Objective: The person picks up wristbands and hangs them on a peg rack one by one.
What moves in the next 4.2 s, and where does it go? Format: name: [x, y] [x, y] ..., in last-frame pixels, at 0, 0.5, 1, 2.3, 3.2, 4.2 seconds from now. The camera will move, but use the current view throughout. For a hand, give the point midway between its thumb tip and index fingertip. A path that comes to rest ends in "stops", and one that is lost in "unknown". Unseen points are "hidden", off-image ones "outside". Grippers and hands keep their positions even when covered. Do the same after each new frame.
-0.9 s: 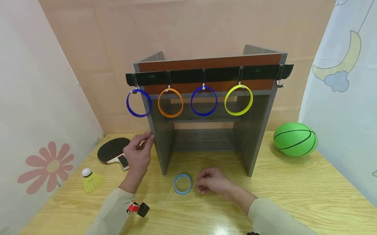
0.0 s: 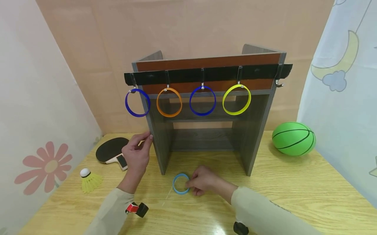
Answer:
light blue wristband: [181, 184] [181, 184] [184, 185] [214, 181] [247, 143] [279, 92]
right hand: [190, 189] [192, 189] [196, 188] [229, 182] [271, 147] [297, 104]

